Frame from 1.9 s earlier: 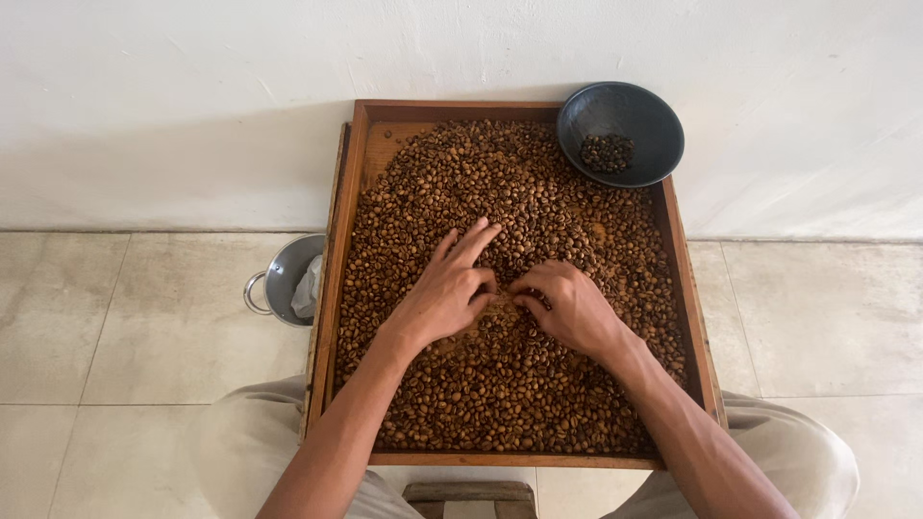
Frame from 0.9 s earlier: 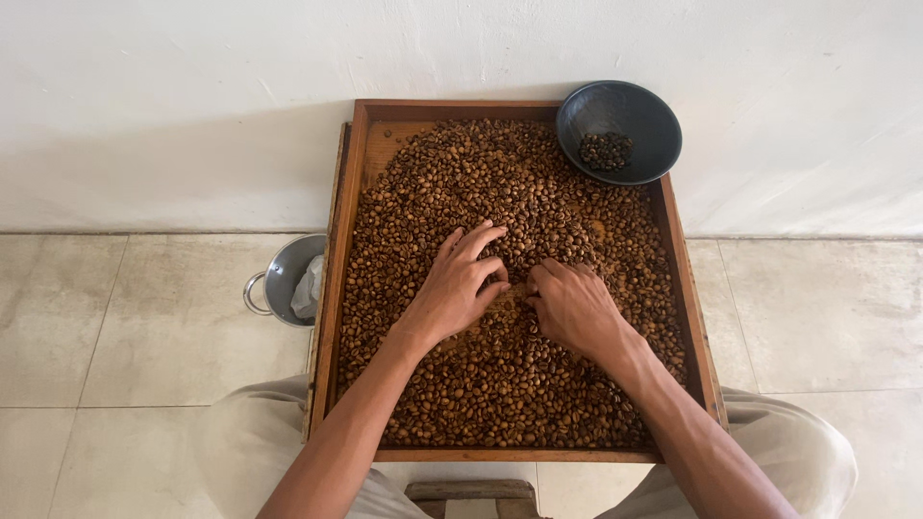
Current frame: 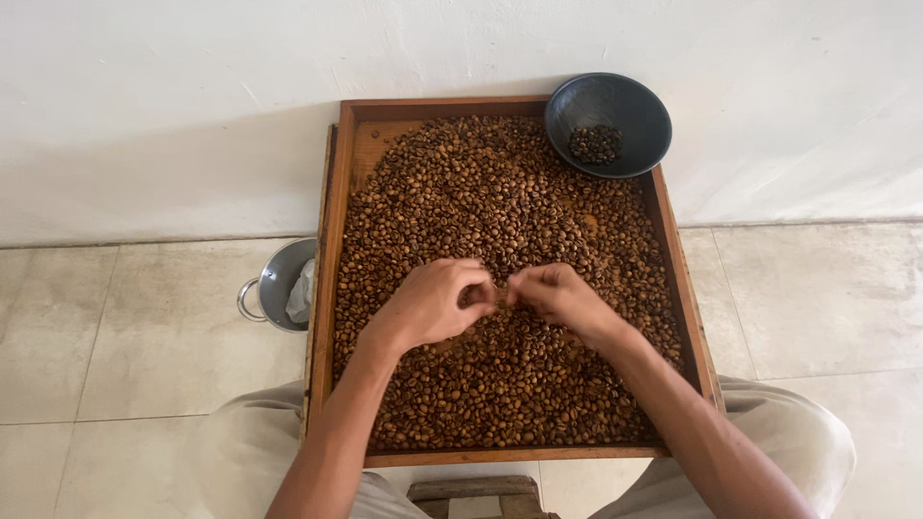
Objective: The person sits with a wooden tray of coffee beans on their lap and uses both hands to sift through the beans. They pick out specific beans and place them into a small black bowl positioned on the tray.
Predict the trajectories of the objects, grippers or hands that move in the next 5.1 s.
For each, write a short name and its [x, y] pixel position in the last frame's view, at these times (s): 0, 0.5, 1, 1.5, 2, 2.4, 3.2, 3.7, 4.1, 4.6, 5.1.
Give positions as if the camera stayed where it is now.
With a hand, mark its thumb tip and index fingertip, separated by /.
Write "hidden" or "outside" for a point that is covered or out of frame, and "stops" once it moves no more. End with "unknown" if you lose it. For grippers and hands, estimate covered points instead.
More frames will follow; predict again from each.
left hand: [494, 307]/[489, 308] [483, 320]/[481, 313] [465, 313]/[481, 300] [482, 326]/[492, 316] [488, 334]/[489, 333] [489, 294]/[494, 292] [523, 270]/[527, 272] [491, 247]/[506, 232] [601, 436]/[632, 364] [519, 278]/[535, 223] [452, 206]/[443, 173]
right hand: [512, 282]/[507, 304] [504, 320]/[499, 317] [501, 326]/[497, 317] [556, 256]/[541, 260] [551, 243]/[536, 266] [536, 285]/[531, 280] [550, 255]/[539, 259] [593, 190]/[576, 188] [638, 49]/[597, 52] [554, 252]/[566, 210] [424, 353]/[441, 261]

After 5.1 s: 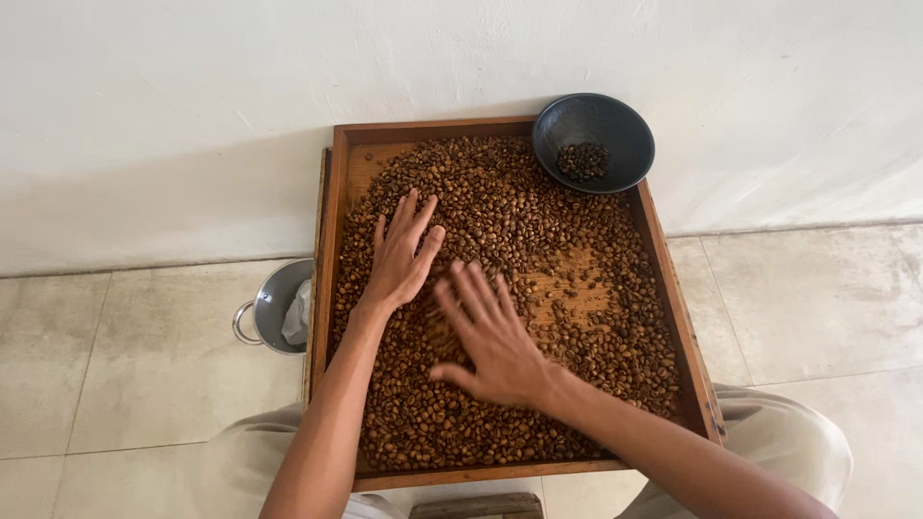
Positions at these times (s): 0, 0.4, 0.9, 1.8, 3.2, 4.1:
left hand: [444, 226]/[435, 194] [484, 264]/[456, 207] [527, 337]/[512, 251] [506, 262]/[509, 196] [473, 256]/[454, 204] [471, 255]/[453, 204]
right hand: [421, 372]/[435, 280] [493, 280]/[506, 219] [523, 250]/[519, 212] [532, 239]/[527, 209] [476, 314]/[469, 306] [470, 304]/[467, 307]

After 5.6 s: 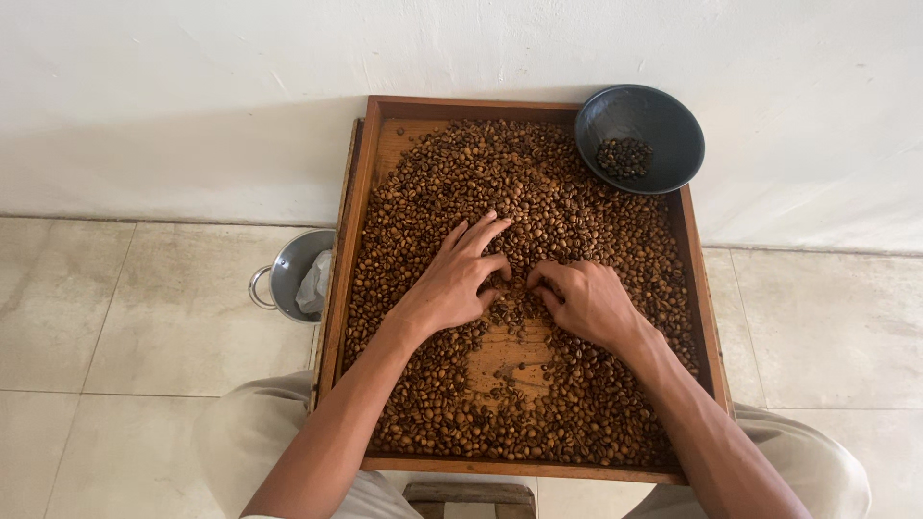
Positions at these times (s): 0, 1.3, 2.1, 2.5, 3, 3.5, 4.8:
left hand: [494, 295]/[504, 284] [493, 317]/[496, 305] [505, 258]/[506, 262] [504, 267]/[511, 264] [483, 310]/[510, 290] [492, 308]/[493, 310] [478, 333]/[480, 337]
right hand: [541, 293]/[534, 282] [539, 288]/[534, 284] [537, 291]/[532, 283] [587, 236]/[573, 242] [540, 260]/[533, 262] [533, 279]/[525, 280] [540, 259]/[529, 288]

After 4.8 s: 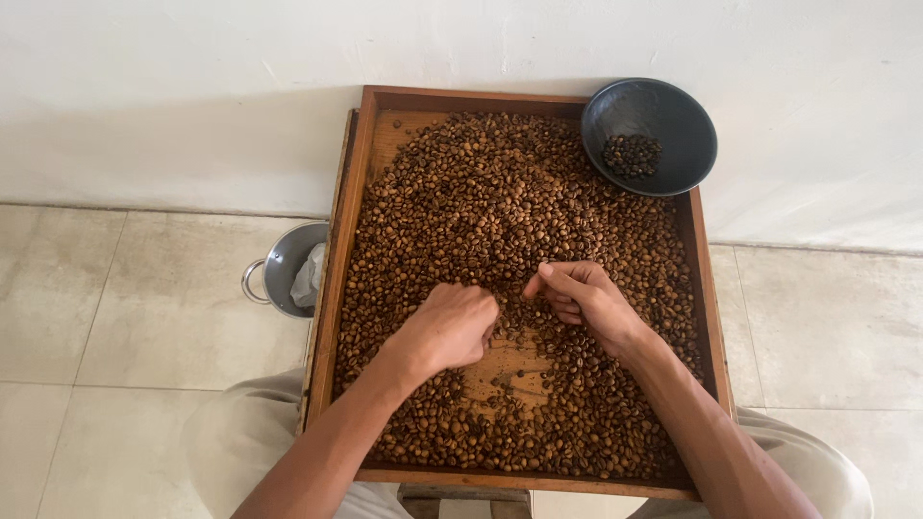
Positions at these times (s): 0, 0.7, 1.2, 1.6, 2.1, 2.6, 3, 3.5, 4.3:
left hand: [475, 339]/[477, 343] [488, 346]/[486, 346] [482, 343]/[486, 347] [489, 348]/[493, 355] [499, 308]/[492, 320] [497, 306]/[486, 318] [496, 301]/[483, 316] [498, 281]/[499, 285] [498, 274]/[501, 274]
right hand: [540, 266]/[528, 295] [570, 246]/[559, 265] [578, 246]/[575, 256] [571, 282]/[567, 277] [591, 321]/[582, 313] [589, 345]/[590, 336] [586, 325]/[584, 335] [587, 341]/[581, 346] [624, 336]/[618, 337]

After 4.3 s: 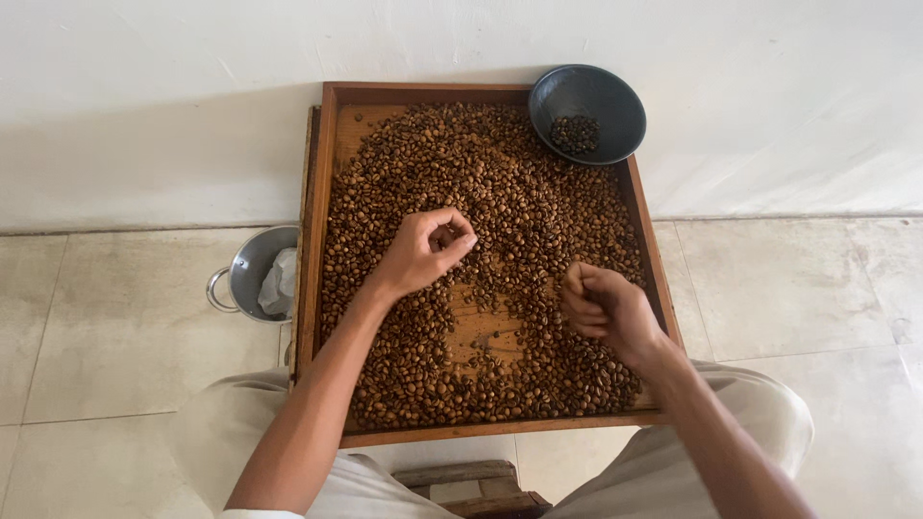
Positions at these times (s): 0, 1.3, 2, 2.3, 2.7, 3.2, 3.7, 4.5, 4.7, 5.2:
left hand: [469, 244]/[471, 244] [484, 256]/[479, 189] [483, 258]/[477, 192] [501, 247]/[484, 187] [441, 232]/[473, 181] [474, 240]/[478, 185] [475, 240]/[476, 189] [464, 213]/[440, 162] [454, 191]/[442, 157] [459, 201]/[456, 171]
right hand: [585, 286]/[580, 289] [549, 237]/[544, 222] [596, 150]/[595, 120] [500, 242]/[504, 205] [518, 233]/[508, 208] [500, 246]/[497, 247] [494, 252]/[491, 251] [517, 215]/[549, 176] [429, 273]/[461, 194] [529, 233]/[521, 213]

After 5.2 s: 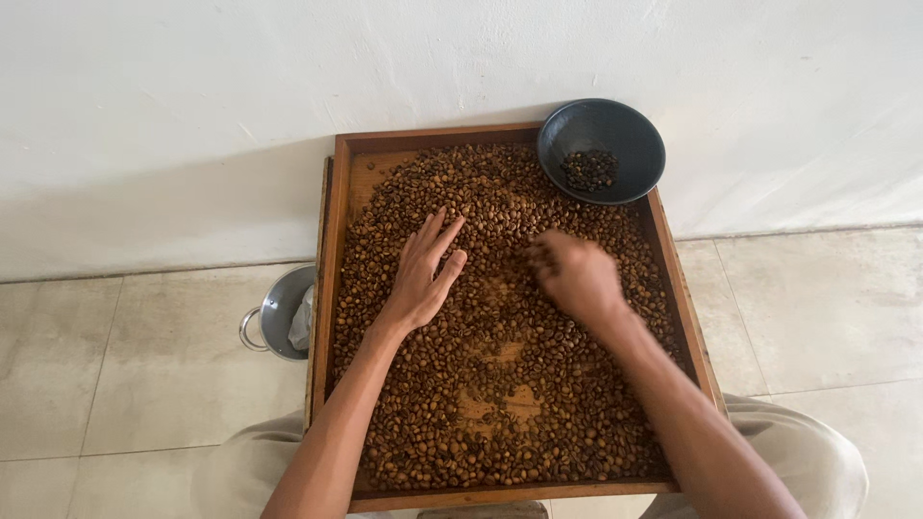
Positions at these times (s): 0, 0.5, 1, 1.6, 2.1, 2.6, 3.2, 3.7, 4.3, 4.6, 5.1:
left hand: [466, 251]/[465, 217] [472, 271]/[464, 218] [472, 270]/[466, 218] [473, 270]/[467, 219] [469, 258]/[464, 220] [480, 266]/[467, 222] [483, 281]/[468, 222] [481, 281]/[468, 223] [493, 303]/[501, 284] [494, 311]/[493, 304] [488, 303]/[493, 290]
right hand: [545, 273]/[537, 252] [521, 284]/[504, 268] [478, 323]/[472, 322] [586, 196]/[572, 204] [472, 297]/[509, 235] [542, 283]/[530, 265] [533, 284]/[520, 280] [526, 302]/[521, 293] [523, 287]/[513, 282] [521, 296]/[515, 287] [531, 260]/[521, 268]

